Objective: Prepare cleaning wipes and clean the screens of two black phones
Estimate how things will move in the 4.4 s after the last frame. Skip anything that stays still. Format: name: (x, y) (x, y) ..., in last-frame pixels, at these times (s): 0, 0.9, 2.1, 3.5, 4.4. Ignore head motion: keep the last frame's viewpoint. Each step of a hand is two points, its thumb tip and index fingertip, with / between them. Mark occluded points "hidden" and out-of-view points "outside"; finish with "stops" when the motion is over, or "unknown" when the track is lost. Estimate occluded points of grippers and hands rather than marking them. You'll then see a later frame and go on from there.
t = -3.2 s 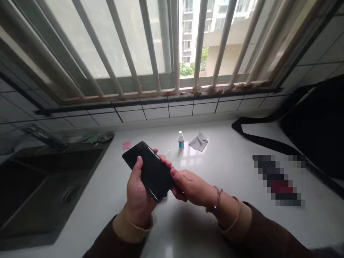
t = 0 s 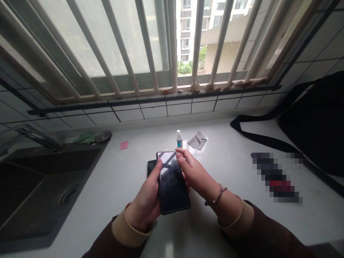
black phone with dark case: (173, 182) (171, 189) (195, 171) (197, 180) (197, 180)
gray cleaning cloth: (198, 140) (198, 140) (198, 140) (198, 140) (190, 148)
left hand: (164, 159)/(183, 165) (165, 161)/(183, 161) (181, 172)/(183, 167) (170, 176)/(166, 163) (175, 169)/(172, 158)
right hand: (176, 154)/(174, 151) (171, 231)/(162, 155) (184, 161)/(186, 141) (183, 156)/(191, 149) (188, 147)/(183, 150)

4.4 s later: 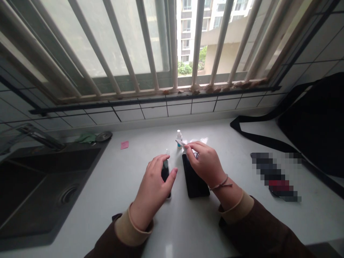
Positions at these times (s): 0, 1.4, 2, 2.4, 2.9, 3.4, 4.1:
gray cleaning cloth: (190, 148) (172, 165) (174, 164) (174, 162) (174, 166) (173, 161) (174, 163)
left hand: (175, 168)/(172, 158) (162, 156)/(161, 159) (169, 161)/(162, 153) (165, 158)/(160, 153) (157, 160)/(151, 151) (161, 156)/(159, 154) (164, 157)/(163, 155)
right hand: (187, 147)/(183, 150) (180, 152)/(180, 155) (181, 150)/(182, 148) (179, 158)/(181, 148) (183, 159)/(180, 145) (180, 153)/(181, 149) (180, 156)/(181, 153)

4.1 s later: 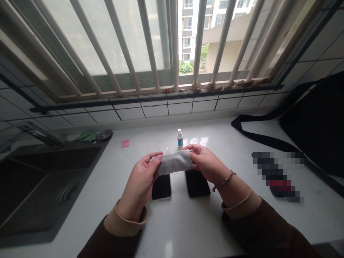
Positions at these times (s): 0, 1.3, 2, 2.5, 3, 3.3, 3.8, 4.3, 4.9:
gray cleaning cloth: (174, 162) (180, 175) (177, 171) (176, 173) (175, 170) (174, 169) (177, 183) (177, 175) (171, 174)
left hand: (164, 155)/(164, 154) (175, 173)/(174, 173) (172, 166)/(169, 167) (178, 171)/(173, 177) (171, 166)/(167, 169) (171, 166)/(167, 169) (177, 179)/(175, 181) (172, 168)/(167, 172) (169, 167)/(167, 172)
right hand: (181, 155)/(182, 152) (175, 167)/(175, 162) (174, 169)/(175, 168) (174, 173)/(175, 172) (173, 175)/(175, 165) (175, 165)/(177, 164) (178, 173)/(179, 174) (177, 168)/(180, 167) (176, 175)/(178, 164)

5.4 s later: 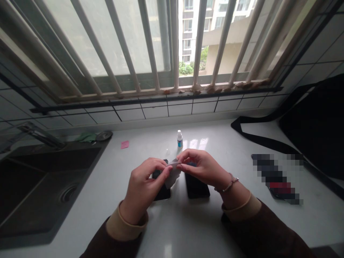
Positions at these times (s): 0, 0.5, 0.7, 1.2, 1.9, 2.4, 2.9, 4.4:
gray cleaning cloth: (173, 174) (173, 175) (173, 175) (173, 174) (173, 174) (173, 174) (172, 173) (166, 159)
left hand: (169, 170)/(168, 174) (169, 169)/(168, 174) (169, 169)/(168, 173) (169, 170)/(168, 175) (169, 170)/(169, 174) (169, 170)/(168, 174) (169, 170)/(165, 168) (154, 153)/(153, 154)
right hand: (177, 168)/(179, 165) (178, 169)/(181, 166) (179, 169)/(182, 167) (179, 168)/(182, 161) (179, 166)/(183, 157) (179, 165)/(183, 158) (179, 165)/(183, 158) (179, 154)/(182, 159)

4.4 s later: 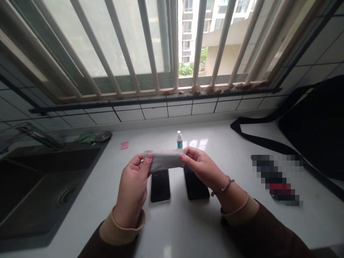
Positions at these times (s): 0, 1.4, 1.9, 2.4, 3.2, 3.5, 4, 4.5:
gray cleaning cloth: (166, 160) (174, 168) (178, 173) (176, 177) (170, 172) (170, 173) (163, 165) (162, 161)
left hand: (153, 154)/(153, 155) (174, 169)/(173, 165) (179, 173)/(179, 177) (175, 172)/(178, 173) (170, 171)/(173, 170) (169, 168)/(172, 170) (162, 164)/(164, 161) (161, 163)/(162, 157)
right hand: (179, 155)/(181, 160) (182, 151)/(185, 156) (185, 156)/(186, 158) (175, 167)/(177, 170) (172, 175)/(173, 177) (171, 178)/(173, 177) (176, 170)/(173, 171) (175, 165)/(177, 159)

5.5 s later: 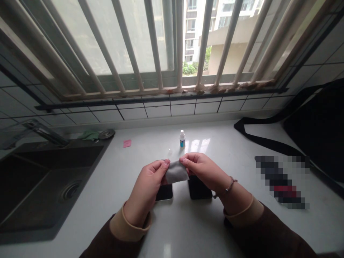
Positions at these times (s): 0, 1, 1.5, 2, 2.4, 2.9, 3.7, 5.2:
gray cleaning cloth: (175, 171) (212, 147) (200, 146) (201, 148) (201, 148) (201, 148) (201, 148) hidden
left hand: (173, 161)/(176, 167) (168, 169)/(162, 162) (169, 170)/(162, 162) (168, 170)/(161, 162) (159, 166)/(161, 159) (159, 164)/(160, 159) (158, 161)/(161, 158) (167, 170)/(159, 161)
right hand: (178, 160)/(181, 168) (212, 141)/(211, 144) (205, 145)/(207, 139) (195, 146)/(195, 143) (172, 209)/(164, 165) (172, 209)/(162, 165) (175, 206)/(162, 166) (182, 132)/(180, 131)

